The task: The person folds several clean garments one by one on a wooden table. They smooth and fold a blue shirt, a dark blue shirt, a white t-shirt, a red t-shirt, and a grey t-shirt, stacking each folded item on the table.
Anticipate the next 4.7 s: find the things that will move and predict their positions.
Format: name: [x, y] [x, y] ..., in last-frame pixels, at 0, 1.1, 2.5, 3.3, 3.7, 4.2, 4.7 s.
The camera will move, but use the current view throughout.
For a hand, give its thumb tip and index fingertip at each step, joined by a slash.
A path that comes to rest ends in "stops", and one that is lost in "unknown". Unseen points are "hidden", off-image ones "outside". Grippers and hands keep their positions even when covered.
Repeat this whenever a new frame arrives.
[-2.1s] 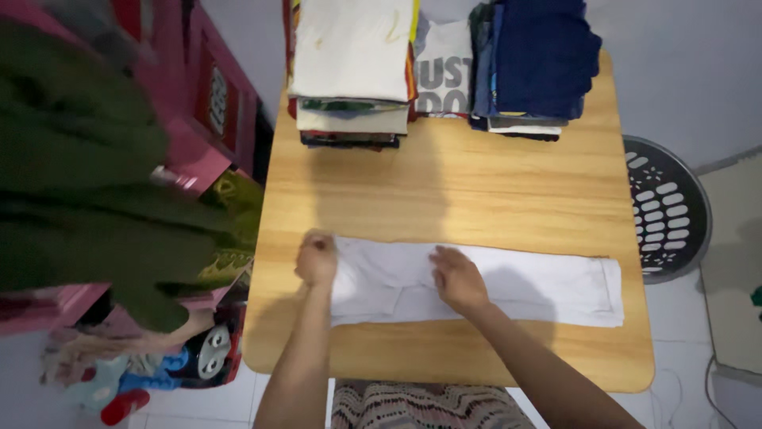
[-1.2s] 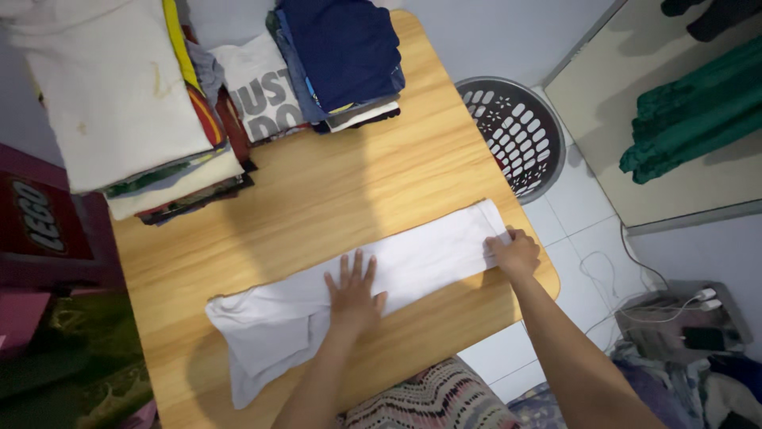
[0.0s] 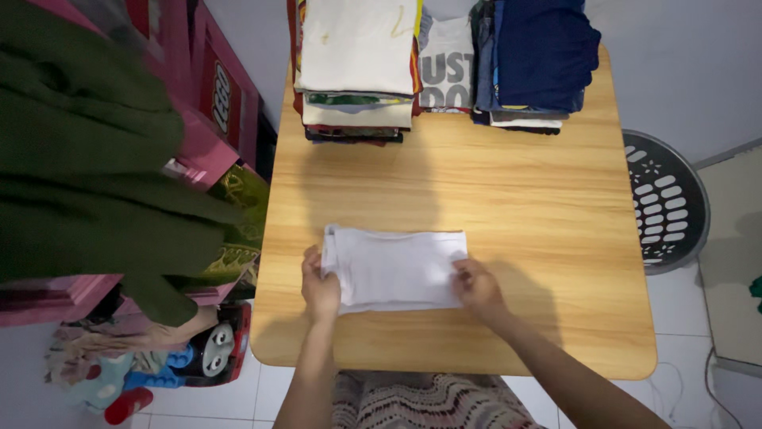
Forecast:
white folded pants: [395, 271] [413, 261] [489, 266] [585, 260] [609, 224] [618, 124] [589, 108]
left hand: [331, 270]/[318, 246] [416, 243]/[432, 243] [459, 270]/[446, 265] [566, 256]/[556, 241] [596, 217]/[588, 197] [603, 128]/[595, 108] [562, 167]/[551, 171]
right hand: [455, 277]/[454, 265] [454, 259]/[452, 240] [497, 281]/[499, 269] [604, 284]/[583, 266] [620, 242]/[604, 226] [633, 147]/[628, 133] [610, 158]/[624, 143]

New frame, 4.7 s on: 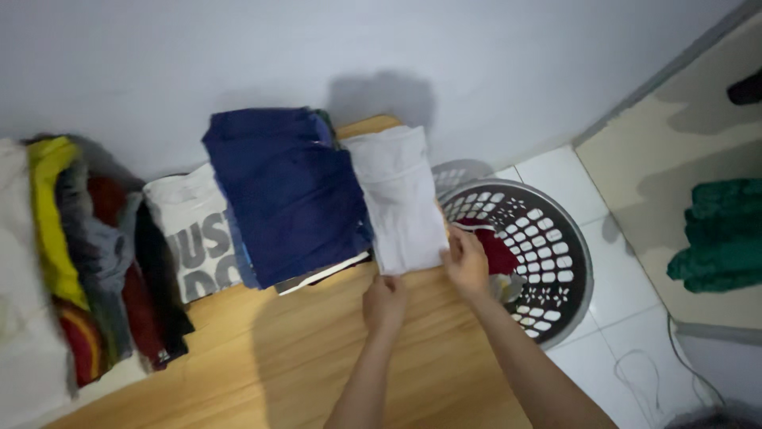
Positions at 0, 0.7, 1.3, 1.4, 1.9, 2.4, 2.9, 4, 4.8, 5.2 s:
white folded pants: [400, 200] [422, 198] stops
maroon shorts with white trim: [491, 248] [491, 248] [491, 248] [491, 248] [491, 248] [496, 266] [524, 298] outside outside outside
grey plastic laundry basket: [514, 262] [514, 262] [518, 274] [527, 275] [542, 271] stops
left hand: [397, 278]/[390, 280] [548, 332]/[539, 308] [541, 324]/[531, 307] [540, 324]/[528, 307] [517, 302]/[496, 271] [486, 285]/[474, 255] [527, 284]/[522, 283] outside outside outside
right hand: [445, 250]/[453, 228] [573, 316]/[579, 304] [578, 313]/[603, 297] [584, 316]/[609, 300] [508, 289]/[505, 276] [468, 280]/[468, 282] [545, 329]/[535, 334] outside outside outside

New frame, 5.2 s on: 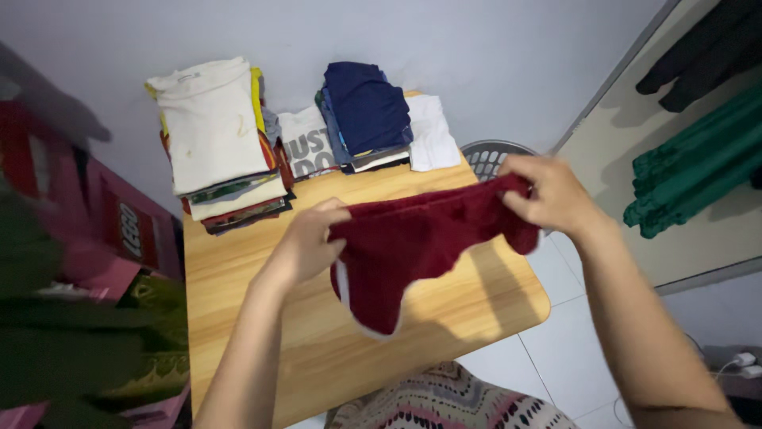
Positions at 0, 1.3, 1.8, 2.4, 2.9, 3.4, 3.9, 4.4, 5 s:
maroon shorts with white trim: [417, 238] [391, 216] [367, 236] [365, 238] [364, 242] [349, 220] [358, 230] [348, 237] [342, 256]
left hand: [340, 244]/[351, 225] [331, 208]/[322, 198] [355, 329]/[359, 294] [337, 323]/[339, 314] [329, 305]/[328, 299] [326, 260]/[310, 245] [321, 276]/[298, 279] [321, 279]/[300, 272] [343, 286]/[340, 274]
right hand: [511, 193]/[507, 183] [395, 295]/[383, 275] [424, 321]/[418, 304] [430, 298]/[429, 293] [416, 232]/[411, 230] [355, 224]/[350, 211] [384, 246]/[384, 224] [313, 277]/[318, 269] [370, 250]/[370, 225]

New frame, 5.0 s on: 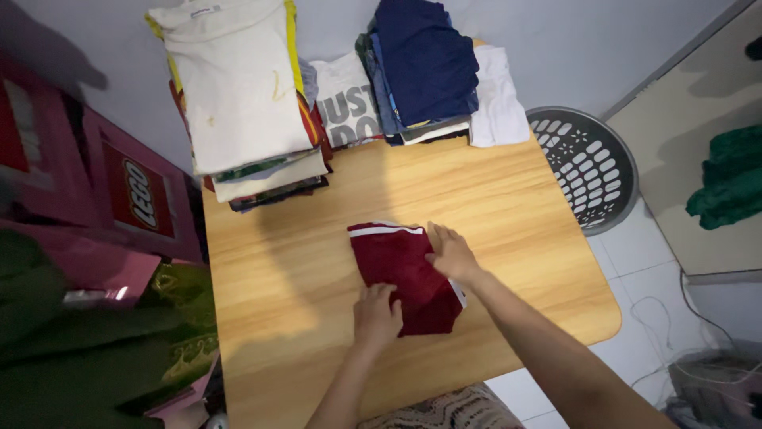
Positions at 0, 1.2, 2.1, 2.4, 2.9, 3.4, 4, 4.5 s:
maroon shorts with white trim: [407, 276] [423, 260] [468, 129] [432, 52] [428, 43] [426, 48] [458, 53] [458, 53]
left hand: [394, 296]/[390, 281] [426, 278]/[409, 243] [449, 170]/[428, 131] [414, 81]/[380, 70] [418, 100]/[406, 57] [419, 102]/[405, 75] [502, 166]/[488, 136] [571, 195]/[563, 164]
right hand: [426, 256]/[425, 224] [452, 253]/[448, 249] [493, 138]/[474, 118] [456, 64]/[460, 47] [430, 79]/[435, 47] [439, 87]/[443, 55] [557, 162]/[569, 135] [637, 200]/[642, 189]

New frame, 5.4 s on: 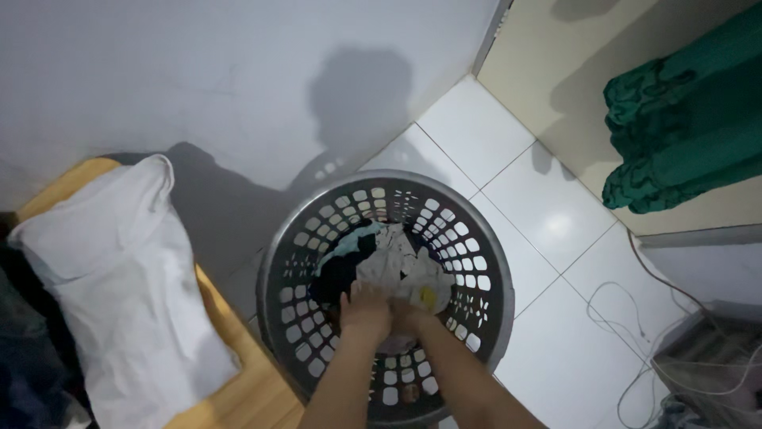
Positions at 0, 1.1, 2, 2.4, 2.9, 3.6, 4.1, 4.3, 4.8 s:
grey t-shirt with yellow print: [402, 280] outside hidden outside hidden hidden hidden hidden hidden
left hand: [384, 314]/[379, 290] outside unknown
right hand: [385, 324]/[387, 308] outside outside unknown

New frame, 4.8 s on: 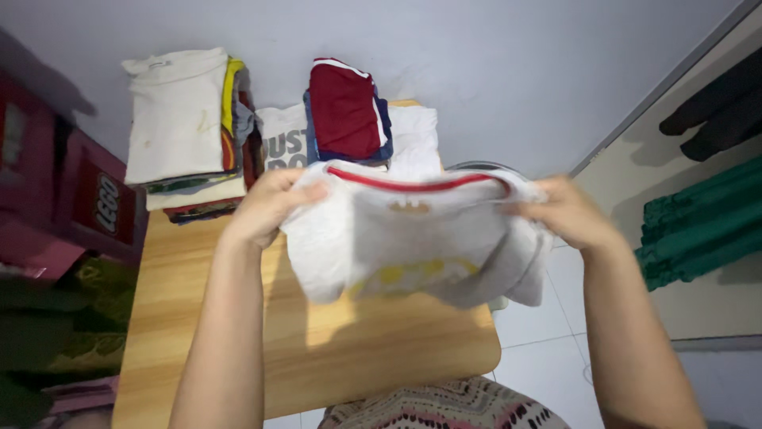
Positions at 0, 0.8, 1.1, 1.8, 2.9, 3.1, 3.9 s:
grey t-shirt with yellow print: [417, 236] [436, 175] [379, 220] [349, 230] [334, 241] [336, 240] [337, 252]
left hand: [322, 198]/[330, 192] [326, 129]/[339, 111] [291, 203]/[296, 195] [264, 193]/[261, 195] [273, 313]/[249, 315] [266, 314]/[259, 322] [315, 325]/[300, 309]
right hand: [508, 215]/[504, 208] [509, 230]/[504, 227] [398, 293]/[394, 290] [296, 306]/[296, 294] [435, 275]/[443, 275] [431, 270]/[436, 268] [434, 314]/[422, 292]

